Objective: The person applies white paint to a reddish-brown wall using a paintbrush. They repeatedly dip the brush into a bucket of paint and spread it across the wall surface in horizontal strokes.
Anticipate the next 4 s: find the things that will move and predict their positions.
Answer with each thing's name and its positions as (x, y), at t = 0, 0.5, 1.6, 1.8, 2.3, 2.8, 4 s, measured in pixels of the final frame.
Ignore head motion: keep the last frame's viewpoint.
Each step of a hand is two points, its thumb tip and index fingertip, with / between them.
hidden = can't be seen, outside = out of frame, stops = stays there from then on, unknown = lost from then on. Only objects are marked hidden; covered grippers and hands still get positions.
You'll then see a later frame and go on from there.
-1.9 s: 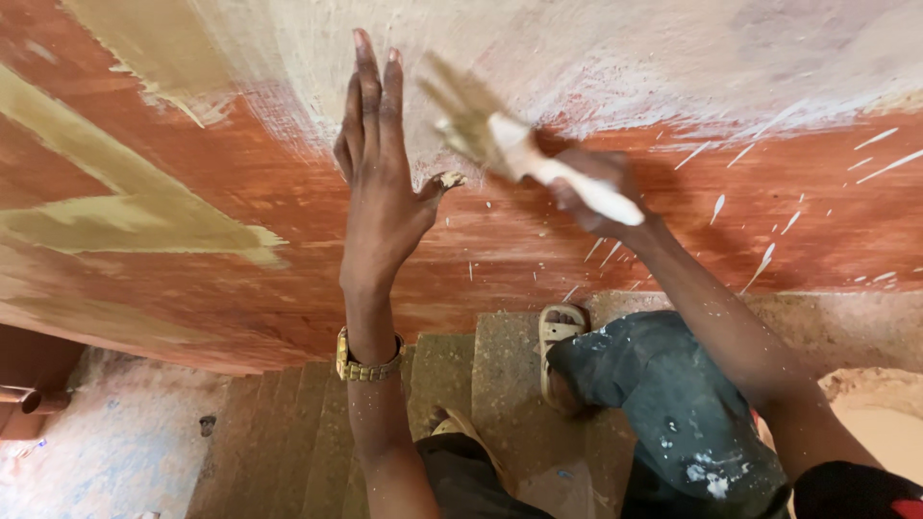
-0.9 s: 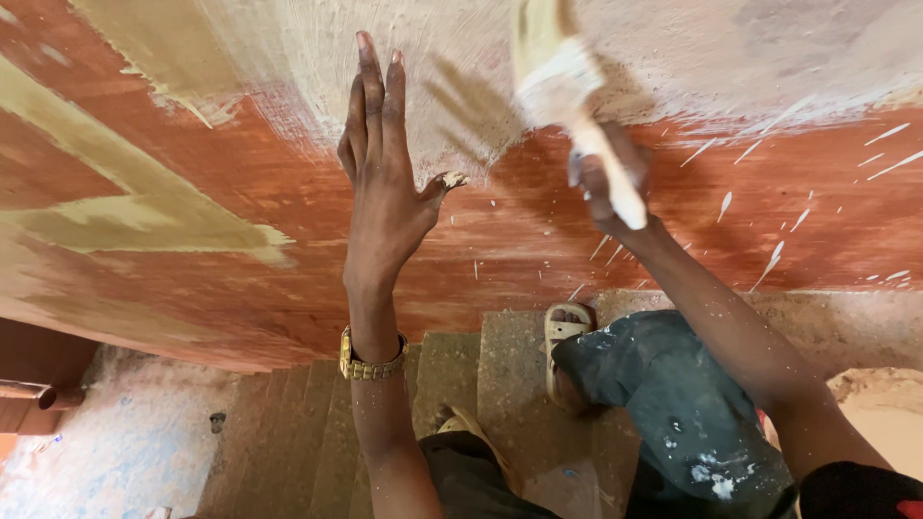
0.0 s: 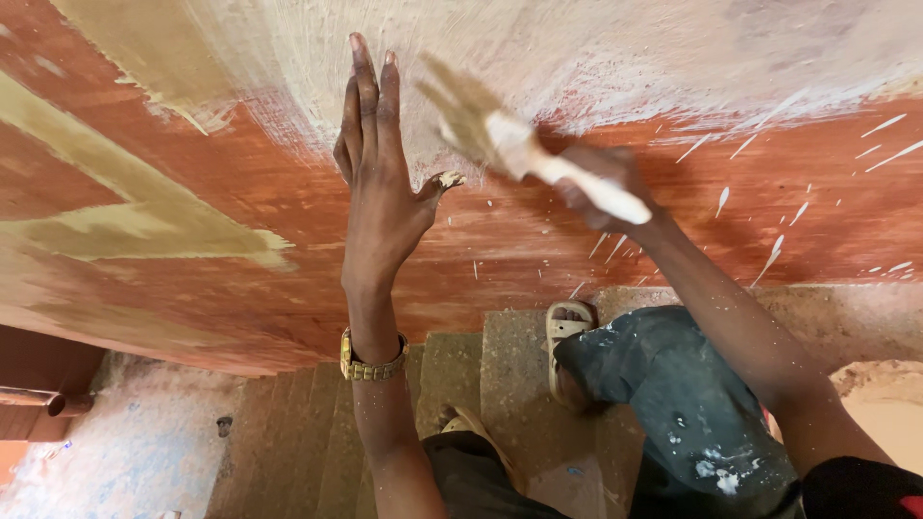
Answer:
white-handled paintbrush: (525, 156) (519, 167) (466, 150) (480, 185) (534, 144) (658, 100) (605, 108)
left hand: (439, 175)/(391, 72) (437, 172)/(388, 67) (418, 180)/(365, 76) (429, 174)/(361, 69) (453, 176)/(397, 70) (472, 184)/(413, 78) (471, 179)/(411, 82)
right hand: (576, 158)/(572, 162) (558, 185)/(553, 173) (483, 188)/(481, 171) (504, 198)/(501, 182) (559, 180)/(553, 170) (666, 156)/(637, 125) (619, 158)/(603, 135)

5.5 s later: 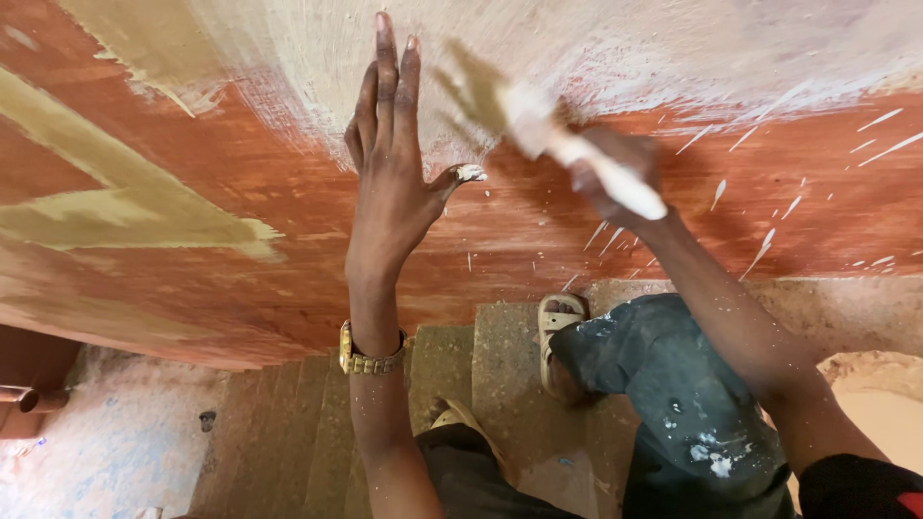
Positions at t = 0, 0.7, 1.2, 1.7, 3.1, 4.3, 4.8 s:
white-handled paintbrush: (545, 133) (672, 74) (668, 83) (651, 90) (567, 126) (611, 116) (615, 114)
left hand: (462, 170)/(410, 55) (478, 169)/(426, 54) (484, 163)/(429, 56) (488, 155)/(432, 56) (456, 159)/(419, 70) (449, 156)/(428, 112) unknown
right hand: (573, 157)/(568, 150) (658, 127)/(640, 115) (656, 133)/(638, 121) (638, 131)/(621, 120) (594, 154)/(589, 143) (653, 109)/(634, 106) (656, 111)/(638, 105)

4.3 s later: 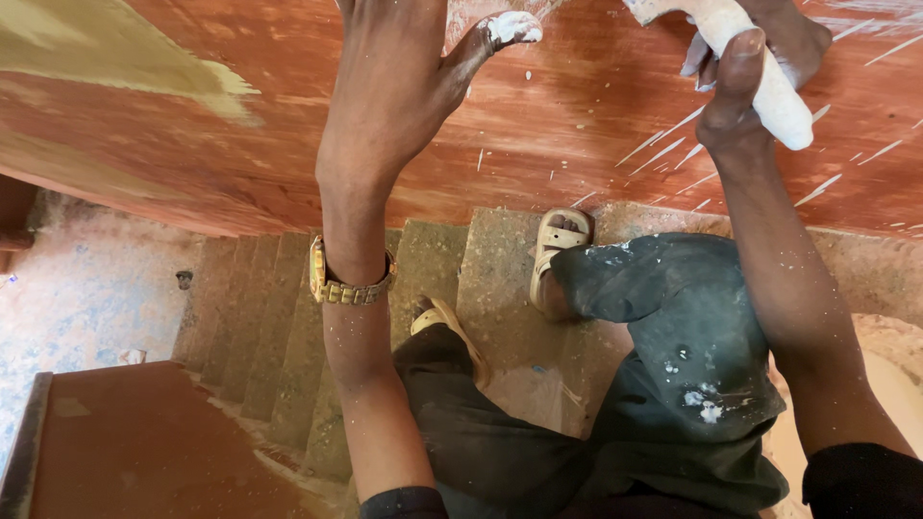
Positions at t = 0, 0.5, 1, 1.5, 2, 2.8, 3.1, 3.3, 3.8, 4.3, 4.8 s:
white-handled paintbrush: (707, 12) (712, 9) (677, 0) outside outside (638, 18) outside (613, 36) (639, 28) (627, 20) outside
right hand: (775, 6)/(737, 3) (778, 10)/(743, 2) (702, 51)/(687, 30) (794, 47)/(760, 14) (787, 47)/(750, 32) (678, 66)/(673, 54) (741, 37)/(728, 28) (655, 76)/(655, 65) (694, 71)/(679, 56) (654, 92)/(653, 44) (741, 23)/outside

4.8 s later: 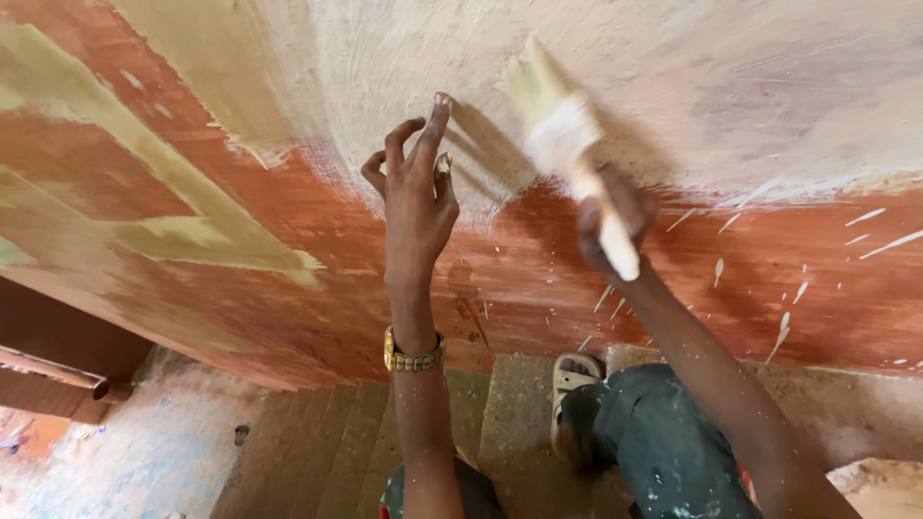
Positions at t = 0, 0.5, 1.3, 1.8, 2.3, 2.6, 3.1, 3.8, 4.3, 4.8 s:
white-handled paintbrush: (573, 156) (607, 161) (622, 156) (639, 167) (583, 200) (588, 189) (590, 187) (567, 228) (566, 224) (572, 210)
left hand: (434, 175)/(441, 103) (456, 180)/(442, 106) (476, 213)/(483, 138) (470, 206)/(478, 135) (435, 196)/(467, 129) (437, 198)/(465, 125) (434, 203)/(457, 112) (452, 198)/(463, 112) (464, 202)/(478, 119) (472, 206)/(475, 119)
right hand: (581, 207)/(578, 191) (619, 209)/(611, 206) (636, 205)/(622, 197) (648, 215)/(632, 202) (610, 228)/(603, 212) (607, 235)/(602, 214) (612, 230)/(606, 212) (614, 232)/(603, 219) (594, 241)/(591, 233) (607, 232)/(604, 217)

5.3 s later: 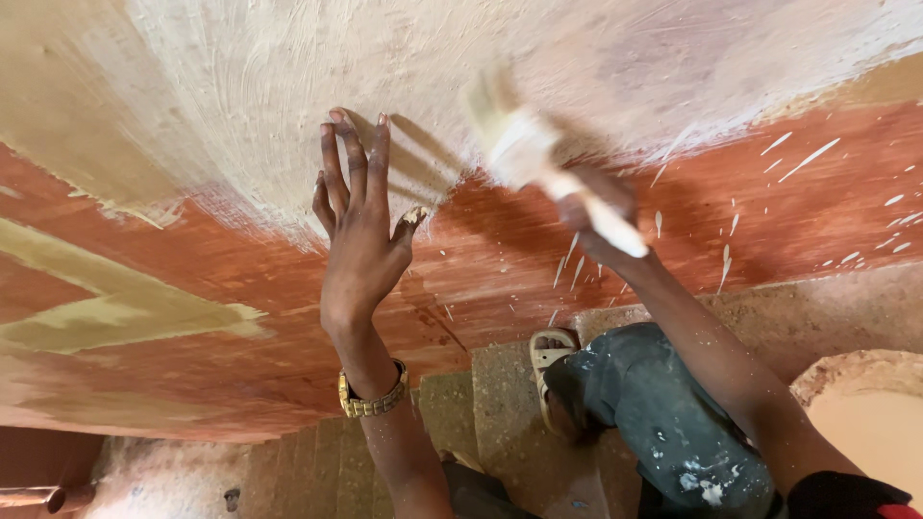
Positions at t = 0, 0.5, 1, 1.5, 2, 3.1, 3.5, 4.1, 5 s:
white-handled paintbrush: (539, 166) (593, 146) (613, 153) (666, 138) (531, 195) (512, 220) (503, 233) (513, 217) (509, 229)
left hand: (403, 216)/(380, 125) (402, 213)/(377, 127) (399, 216)/(380, 127) (408, 216)/(385, 132) (409, 216)/(387, 131) (413, 215)/(388, 128) (419, 214)/(390, 130) (420, 212)/(390, 127) (436, 236)/(422, 152)
right hand: (563, 206)/(557, 188) (596, 205)/(586, 187) (628, 194)/(621, 182) (642, 199)/(639, 177) (541, 241)/(548, 224) (539, 256)/(548, 238) (529, 254)/(538, 240) (532, 252)/(544, 233) (531, 247)/(544, 227)

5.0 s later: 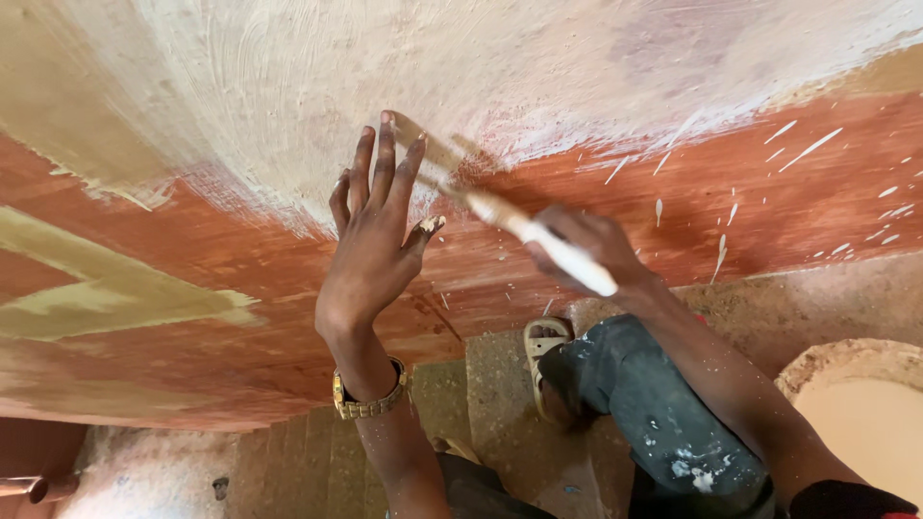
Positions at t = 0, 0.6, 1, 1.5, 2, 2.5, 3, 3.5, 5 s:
white-handled paintbrush: (509, 219) (548, 177) (501, 241) (482, 251) (471, 215) (501, 151) (586, 88) (653, 45) (466, 180)
left hand: (434, 226)/(420, 137) (435, 233)/(417, 146) (420, 240)/(405, 155) (417, 247)/(407, 159) (391, 244)/(387, 156) (365, 227)/(354, 133) (379, 232)/(365, 147) (376, 236)/(368, 151) (386, 246)/(355, 151)
right hand: (531, 237)/(544, 217) (563, 223)/(568, 206) (520, 245)/(530, 226) (503, 244)/(514, 222) (492, 246)/(501, 222) (513, 211)/(524, 185) (568, 145)/(581, 115) (621, 108)/(615, 77) (509, 171)/(508, 145)

